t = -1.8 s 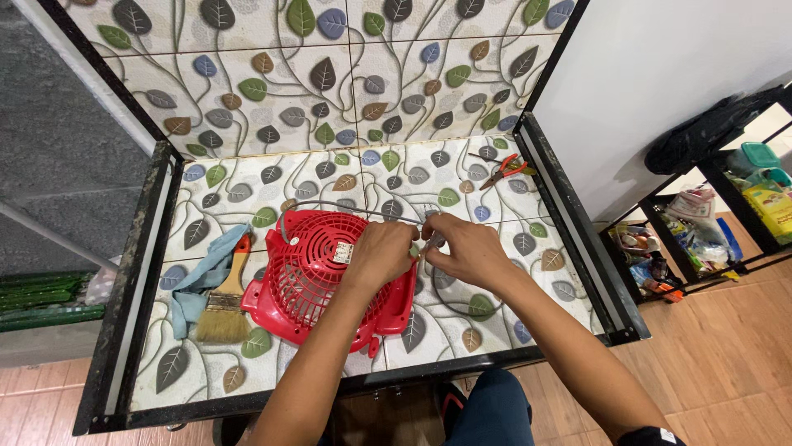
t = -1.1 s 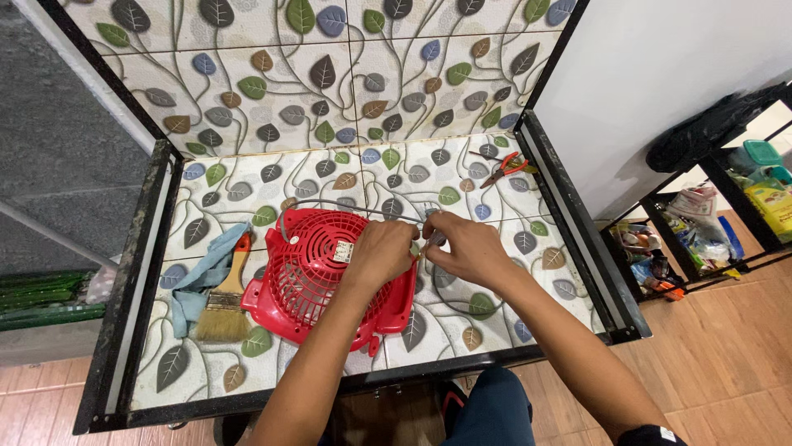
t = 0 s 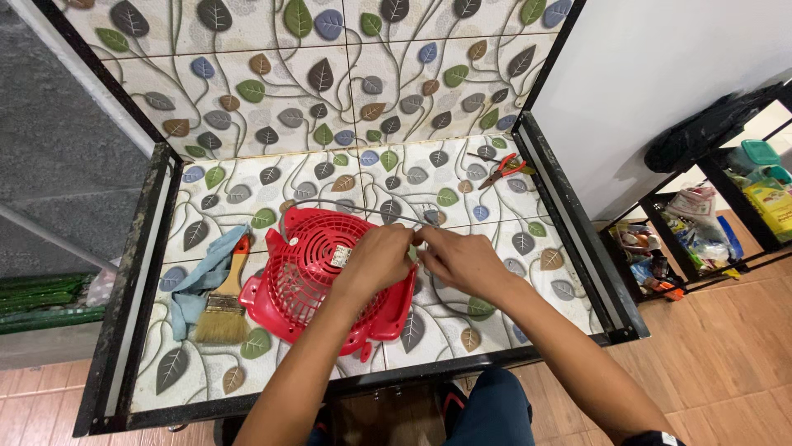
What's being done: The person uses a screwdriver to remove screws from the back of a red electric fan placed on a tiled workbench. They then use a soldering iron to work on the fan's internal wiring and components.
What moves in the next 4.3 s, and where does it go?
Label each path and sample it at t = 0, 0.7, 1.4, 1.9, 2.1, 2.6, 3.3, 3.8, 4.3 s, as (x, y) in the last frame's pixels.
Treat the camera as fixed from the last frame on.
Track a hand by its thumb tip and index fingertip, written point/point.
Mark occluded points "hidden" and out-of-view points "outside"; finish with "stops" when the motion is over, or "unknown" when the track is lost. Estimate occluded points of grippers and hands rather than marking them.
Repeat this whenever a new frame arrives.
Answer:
yellow and clear screwdriver: (417, 249) (415, 274) (412, 302) (413, 303) (413, 305) hidden hidden hidden hidden
left hand: (407, 257)/(414, 243) (396, 352)/(395, 315) (392, 341)/(392, 317) stops
right hand: (423, 256)/(423, 239) (407, 299)/(415, 284) (413, 302)/(418, 291) (414, 305)/(417, 296) (412, 308)/(415, 299) (407, 306)/(412, 294) (405, 304)/(404, 288) stops

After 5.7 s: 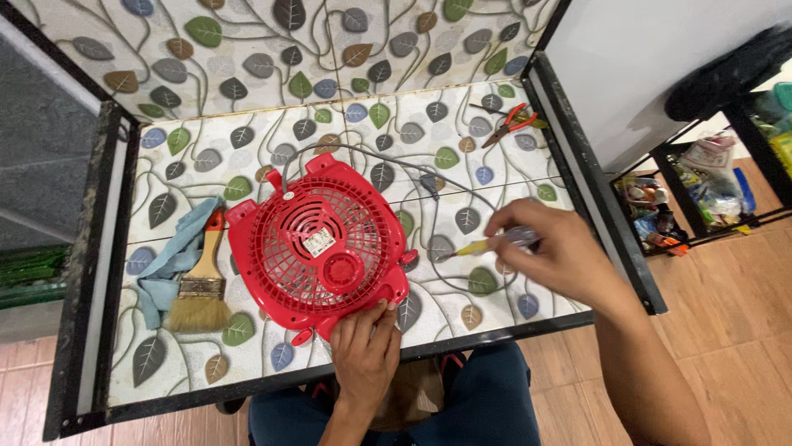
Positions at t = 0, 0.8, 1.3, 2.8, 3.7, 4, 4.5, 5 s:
yellow and clear screwdriver: (493, 244) (587, 256) (582, 257) (484, 257) (427, 268) (412, 265) stops
left hand: (393, 323)/(391, 303) (420, 310)/(418, 296) (513, 274)/(503, 262) (399, 311)/(405, 284) (400, 313)/(403, 290) stops
right hand: (500, 247)/(494, 232) (608, 249)/(599, 248) (601, 249)/(593, 247) (487, 255)/(488, 248) (422, 273)/(427, 262) (411, 266)/(420, 254) (411, 262)/(415, 243) (412, 265)/(413, 246)

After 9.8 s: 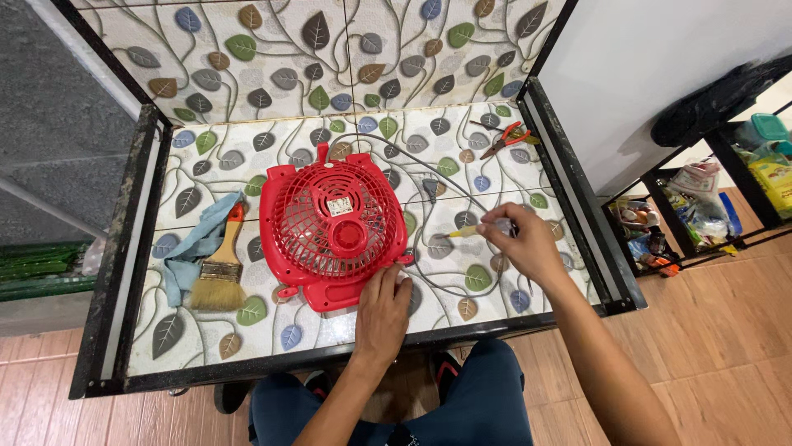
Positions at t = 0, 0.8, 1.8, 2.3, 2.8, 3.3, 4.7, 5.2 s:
yellow and clear screwdriver: (475, 229) (461, 243) stops
small black tool: hidden hidden (463, 265) (407, 278) hidden hidden hidden hidden
left hand: (400, 300)/(405, 279) (366, 298)/(365, 282) (381, 316)/(384, 296) (394, 323)/(392, 297) (395, 326)/(394, 302) (395, 324)/(394, 300) (404, 319)/(397, 306) (379, 296)/(372, 282)
right hand: (480, 229)/(486, 222) (495, 249)/(504, 261) (454, 272)/(452, 262) (408, 284)/(407, 268) (383, 287)/(380, 270) (386, 287)/(374, 269) (380, 284)/(377, 266) (384, 272)/(380, 253)

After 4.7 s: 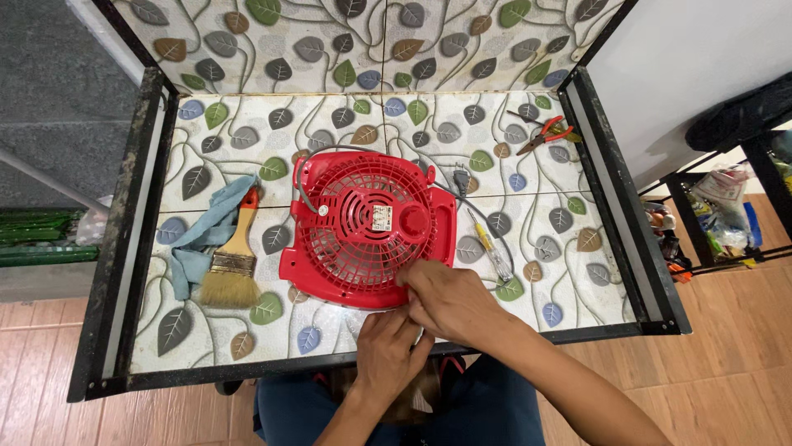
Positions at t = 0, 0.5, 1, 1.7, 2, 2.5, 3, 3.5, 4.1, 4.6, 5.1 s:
left hand: (429, 332)/(422, 317) (407, 310)/(401, 295) (408, 302)/(409, 282) (384, 287)/(394, 271) (383, 296)/(391, 283) (395, 287)/(397, 258) (396, 290)/(399, 260) stops
right hand: (409, 298)/(408, 278) (414, 284)/(411, 263) (404, 293)/(417, 251) (425, 307)/(408, 291) (408, 301)/(398, 282) (413, 292)/(425, 282) (413, 299)/(409, 280) (412, 300)/(410, 283) (415, 294)/(416, 281) (407, 302)/(418, 277) (418, 298)/(411, 279)

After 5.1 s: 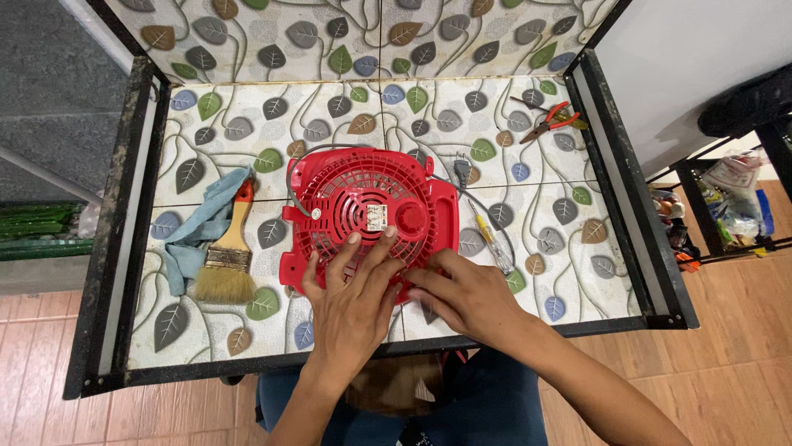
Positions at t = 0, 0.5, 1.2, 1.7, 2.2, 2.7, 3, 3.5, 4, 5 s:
yellow and clear screwdriver: (493, 243) (493, 243) (493, 243) (493, 243) (493, 243) (493, 243) (493, 243) (493, 243) (514, 235) (439, 272)
small black tool: hidden hidden (433, 282) (432, 281) (431, 280) (433, 280) (437, 282) (498, 266) (551, 252) (465, 284)
right hand: (418, 297)/(411, 277) (423, 297)/(414, 283) (415, 298)/(421, 272) (426, 291)/(419, 270) (418, 286)/(422, 268) (421, 288)/(423, 263) (436, 289)/(430, 269) (515, 245)/(509, 235) (520, 244)/(525, 233) (427, 282)/(434, 260)

